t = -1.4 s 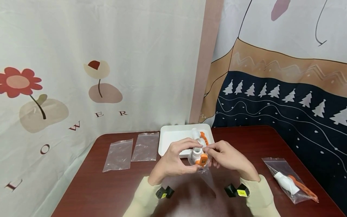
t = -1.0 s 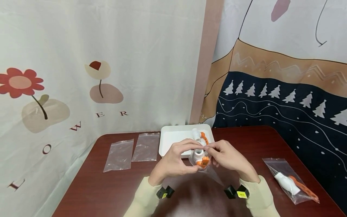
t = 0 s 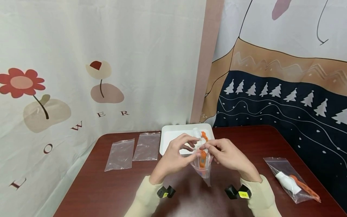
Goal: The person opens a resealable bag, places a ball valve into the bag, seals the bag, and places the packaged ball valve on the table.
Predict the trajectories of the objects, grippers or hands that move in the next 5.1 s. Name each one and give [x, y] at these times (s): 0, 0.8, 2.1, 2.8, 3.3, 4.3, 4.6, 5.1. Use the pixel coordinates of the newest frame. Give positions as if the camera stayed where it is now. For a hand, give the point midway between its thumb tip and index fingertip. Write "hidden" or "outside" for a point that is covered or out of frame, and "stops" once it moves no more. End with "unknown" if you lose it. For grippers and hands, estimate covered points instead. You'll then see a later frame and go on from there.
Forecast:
white ball valve with orange handle: [202, 160] [194, 165] [195, 168] [195, 163] [193, 162] [191, 159] [190, 161] [192, 163]
clear resealable bag: [203, 165] [196, 163] [194, 163] [198, 158] [198, 156] [196, 155] [195, 156] [195, 159]
left hand: [195, 150] [184, 149] [178, 147] [180, 156] [181, 149] [178, 145] [181, 145] [188, 149]
right hand: [198, 150] [198, 154] [199, 159] [205, 149] [207, 144] [205, 144] [205, 143] [192, 150]

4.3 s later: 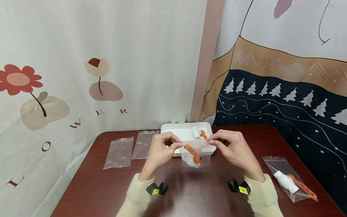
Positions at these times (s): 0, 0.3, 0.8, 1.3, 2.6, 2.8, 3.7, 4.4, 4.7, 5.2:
left hand: [177, 145] [180, 144] [188, 148] [188, 150] [191, 149] [191, 148] [187, 145] [183, 142] [181, 141] [180, 140]
right hand: [204, 143] [205, 143] [192, 149] [192, 153] [193, 151] [193, 151] [197, 148] [201, 147] [202, 147] [206, 147]

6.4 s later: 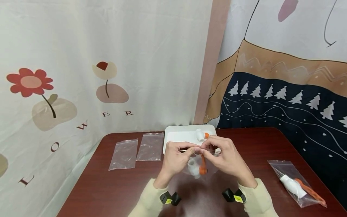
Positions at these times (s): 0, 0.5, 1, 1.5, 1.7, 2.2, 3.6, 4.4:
white ball valve with orange handle: [196, 166] [193, 164] [190, 161] [188, 160] [189, 160] [188, 159] [207, 160] [236, 163]
clear resealable bag: [198, 163] [197, 160] [194, 158] [192, 157] [193, 159] [193, 157] [210, 158] [238, 159]
left hand: [196, 148] [190, 144] [184, 141] [183, 140] [184, 141] [183, 139] [185, 143] [171, 154]
right hand: [196, 152] [200, 150] [205, 148] [208, 149] [209, 150] [197, 150] [209, 142] [235, 144]

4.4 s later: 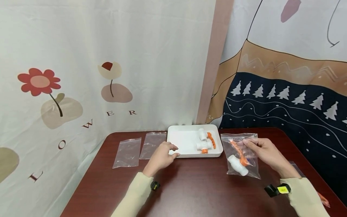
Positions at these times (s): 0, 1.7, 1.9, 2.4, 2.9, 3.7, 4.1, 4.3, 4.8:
white ball valve with orange handle: [239, 162] [265, 190] [267, 188] stops
clear resealable bag: [240, 156] [265, 184] [266, 184] [270, 183] stops
left hand: [174, 153] [173, 154] [173, 154] [173, 154] [173, 155] [173, 155] [172, 153] [168, 150] [158, 142]
right hand: [237, 143] [260, 171] [262, 171] [268, 165] [254, 158] [220, 151] [211, 154] [209, 155] [208, 155]

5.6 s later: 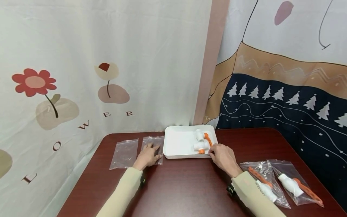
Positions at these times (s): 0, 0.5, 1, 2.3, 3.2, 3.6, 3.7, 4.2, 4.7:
clear resealable bag: [151, 150] [151, 157] [150, 160] [151, 160] [152, 158] [152, 155] [152, 155] [154, 154] [172, 156]
left hand: [155, 150] [155, 158] [151, 152] [140, 149] [140, 145] [141, 140] [141, 139] [144, 139] [161, 141]
right hand: [205, 155] [205, 155] [205, 155] [205, 154] [205, 155] [204, 155] [205, 155] [204, 155] [203, 146]

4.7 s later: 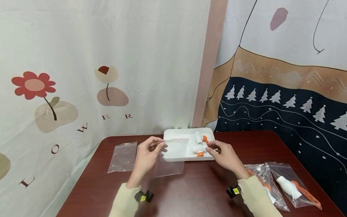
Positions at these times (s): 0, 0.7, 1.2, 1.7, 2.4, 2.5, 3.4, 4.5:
clear resealable bag: [171, 158] [188, 169] [191, 172] [192, 168] [195, 165] [195, 165] [192, 164] [188, 165]
left hand: [160, 143] [182, 152] [185, 154] [180, 154] [188, 160] [188, 160] [184, 162] [175, 167]
right hand: [202, 148] [191, 153] [193, 159] [191, 160] [187, 162] [187, 161] [186, 159] [192, 163]

